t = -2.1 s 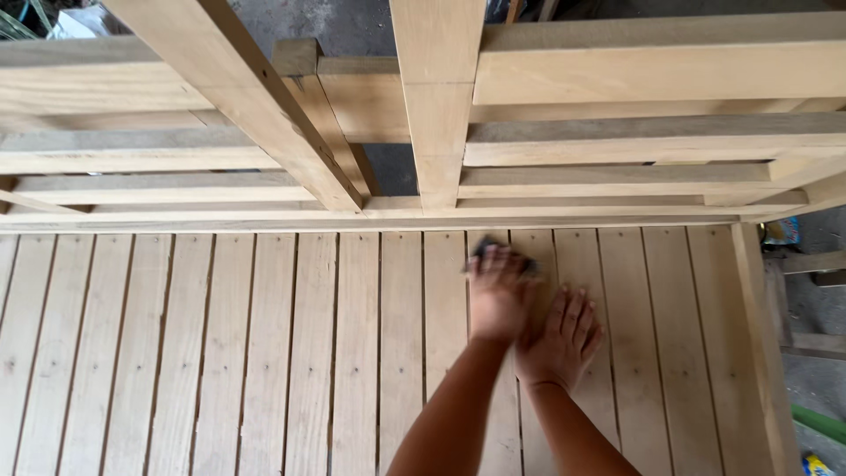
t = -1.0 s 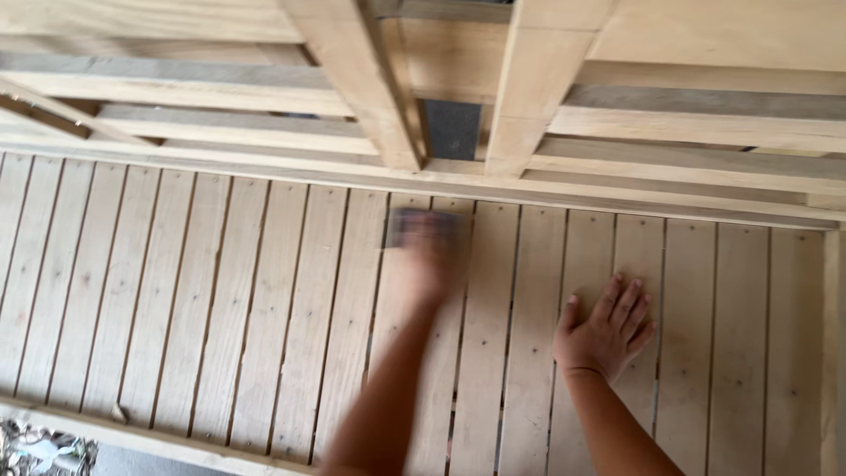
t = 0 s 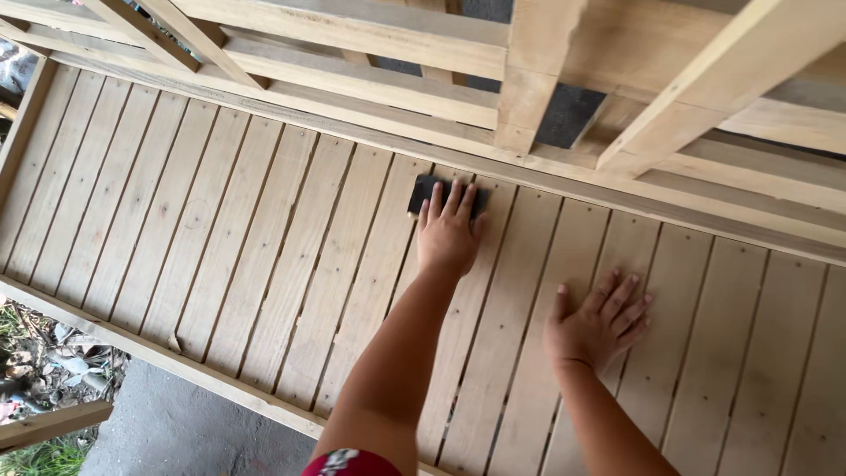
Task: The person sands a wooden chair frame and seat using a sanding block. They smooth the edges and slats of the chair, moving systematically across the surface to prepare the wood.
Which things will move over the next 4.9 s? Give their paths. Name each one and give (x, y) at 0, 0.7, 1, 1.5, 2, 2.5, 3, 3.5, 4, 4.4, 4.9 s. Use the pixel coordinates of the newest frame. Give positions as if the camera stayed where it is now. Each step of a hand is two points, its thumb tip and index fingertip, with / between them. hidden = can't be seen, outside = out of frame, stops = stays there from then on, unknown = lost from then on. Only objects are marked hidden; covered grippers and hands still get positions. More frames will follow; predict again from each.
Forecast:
black sanding block: (447, 198) (396, 258) (414, 198) (415, 188) (379, 268) (383, 222) (345, 316) (373, 225) (357, 260) (318, 335) (245, 282)
left hand: (485, 223)/(469, 188) (426, 271)/(401, 232) (440, 212)/(412, 177) (438, 200)/(413, 168) (425, 278)/(377, 247) (416, 223)/(398, 192) (390, 332)/(362, 280) (415, 250)/(379, 200) (386, 288)/(361, 242) (321, 354)/(322, 315) (293, 282)/(248, 259)
right hand: (563, 282)/(625, 261) (568, 288)/(627, 268) (569, 286)/(630, 266) (570, 286)/(631, 267) (565, 280)/(625, 260) (558, 281)/(619, 260) (565, 281)/(624, 262) (571, 265)/(636, 250) (398, 261)/(435, 220) (407, 264)/(446, 224) (408, 265)/(447, 225)

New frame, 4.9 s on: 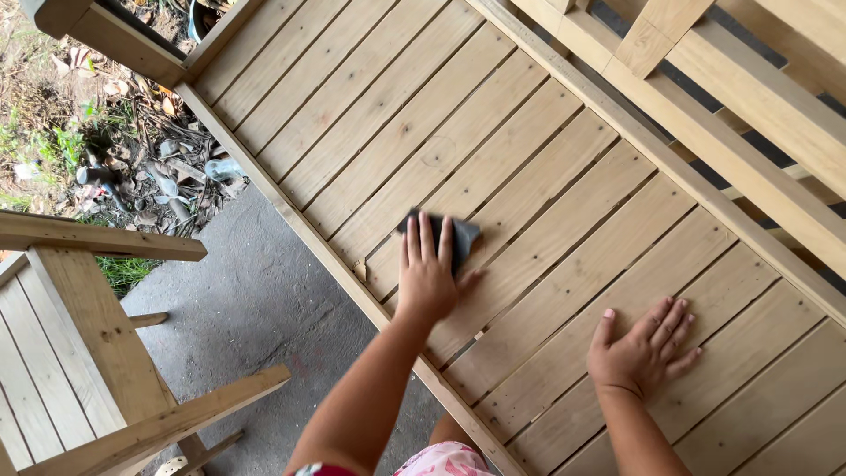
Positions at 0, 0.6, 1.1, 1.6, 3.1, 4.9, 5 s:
black sanding block: (438, 239) (554, 304) (570, 300) (370, 181) (429, 125) (461, 192) (479, 211)
left hand: (488, 266)/(449, 217) (531, 311)/(542, 287) (536, 275)/(570, 280) (402, 179)/(416, 140) (467, 142)/(471, 114) (465, 187)/(487, 164) (495, 223)/(521, 199)
right hand: (610, 310)/(677, 294) (610, 309)/(676, 295) (586, 300)/(592, 300) (552, 250)/(574, 227) (528, 228)/(578, 208) stops

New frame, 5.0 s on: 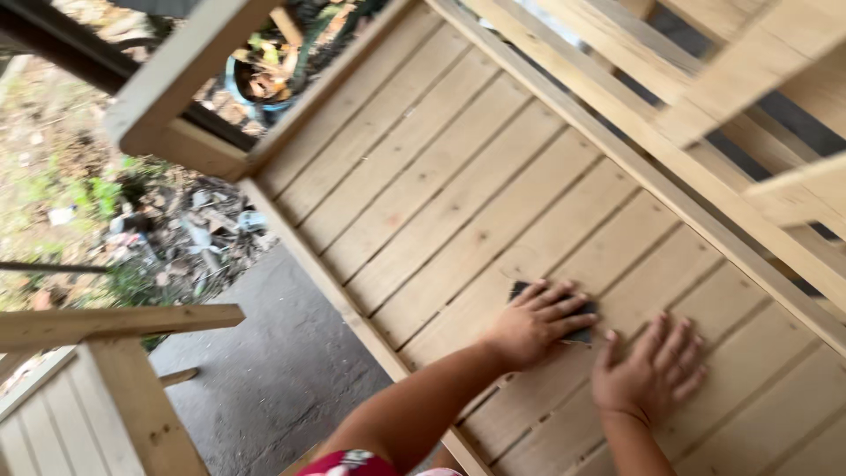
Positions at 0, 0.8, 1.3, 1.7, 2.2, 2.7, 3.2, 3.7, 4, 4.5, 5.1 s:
black sanding block: (553, 312) (526, 178) (548, 309) (563, 222) (575, 235) (612, 273) (670, 289) (688, 315) (637, 346) (649, 336) (593, 423)
left hand: (572, 328)/(599, 303) (551, 197)/(566, 157) (577, 327)/(607, 298) (604, 235)/(624, 200) (612, 241)/(628, 210) (642, 292)/(680, 264) (716, 310)/(751, 285) (716, 340)/(751, 318) (682, 357)/(706, 335) (679, 348)/(706, 325) (601, 459)/(629, 439)
right hand: (612, 330)/(666, 309) (609, 334)/(668, 312) (604, 337)/(657, 317) (600, 338)/(652, 318) (601, 339)/(646, 317) (649, 360)/(695, 341) (692, 402)/(752, 383) (693, 400)/(749, 379) (690, 397)/(746, 375) (680, 396)/(731, 375) (718, 422)/(747, 393)

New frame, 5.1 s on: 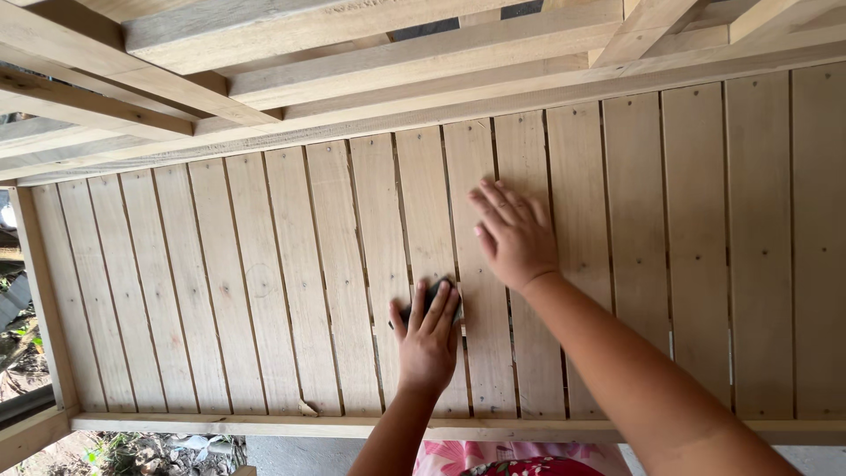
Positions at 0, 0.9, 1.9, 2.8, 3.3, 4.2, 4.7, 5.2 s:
black sanding block: (426, 305) (428, 192) (427, 177) (443, 366) (447, 366) (449, 282) (444, 261) (410, 354)
left hand: (455, 320)/(456, 288) (443, 210)/(446, 178) (450, 196)/(454, 168) (471, 373)/(478, 335) (469, 371)/(476, 343) (473, 307)/(473, 272) (471, 273)/(472, 250) (434, 369)/(435, 331)
right hand: (475, 222)/(470, 185) (481, 222)/(481, 179) (492, 221)/(490, 179) (493, 218)/(489, 175) (500, 219)/(496, 178) (500, 214)/(498, 172) (492, 212)/(492, 164) (447, 209)/(485, 162)

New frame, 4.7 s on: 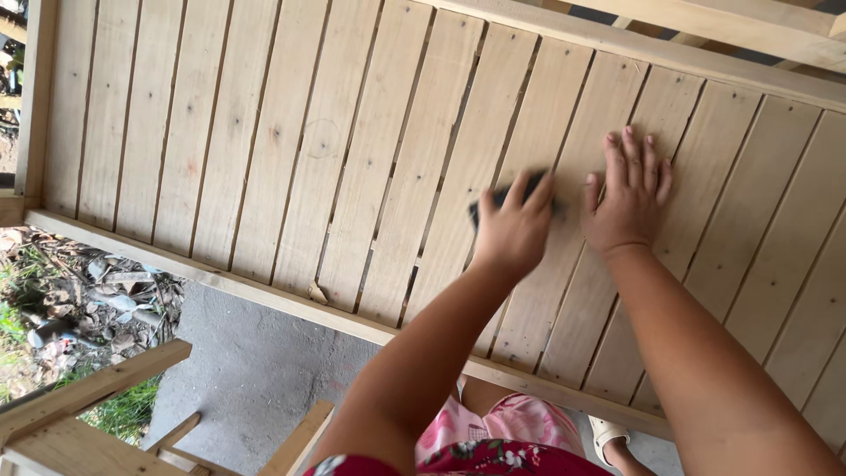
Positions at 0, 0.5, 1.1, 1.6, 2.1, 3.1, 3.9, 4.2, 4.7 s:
black sanding block: (513, 201) (432, 282) (428, 296) (436, 279) (442, 270) (500, 111) (478, 172) (505, 90) (493, 115)
left hand: (539, 222)/(546, 201) (450, 304)/(465, 269) (443, 315)/(459, 282) (458, 287)/(470, 255) (461, 277)/(472, 243) (510, 132)/(520, 95) (495, 177)/(506, 140) (512, 102)/(529, 62) (507, 134)/(519, 95)
right hand: (587, 170)/(610, 121) (536, 151)/(599, 118) (534, 163)/(595, 131) (529, 157)/(595, 122) (526, 155)/(591, 122) stops

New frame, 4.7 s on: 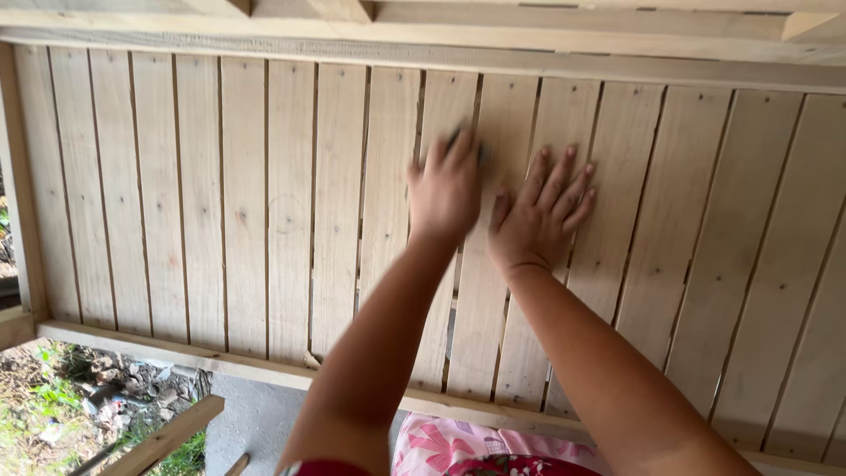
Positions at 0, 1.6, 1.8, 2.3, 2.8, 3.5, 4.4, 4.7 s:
black sanding block: (453, 152) (452, 258) (437, 347) (432, 351) (423, 353) (418, 303) (429, 225) (435, 279)
left hand: (471, 169)/(476, 127) (464, 302)/(478, 261) (447, 361)/(462, 329) (441, 361)/(456, 336) (427, 374)/(443, 359) (448, 321)/(454, 299) (393, 194)/(426, 191) (350, 242)/(320, 213)
right hand: (503, 182)/(553, 140) (479, 217)/(511, 164) (482, 240)/(509, 190) (485, 245)/(511, 199) (483, 246)/(510, 200) (483, 251)/(508, 205) (430, 272)/(459, 203) (442, 294)/(425, 249)

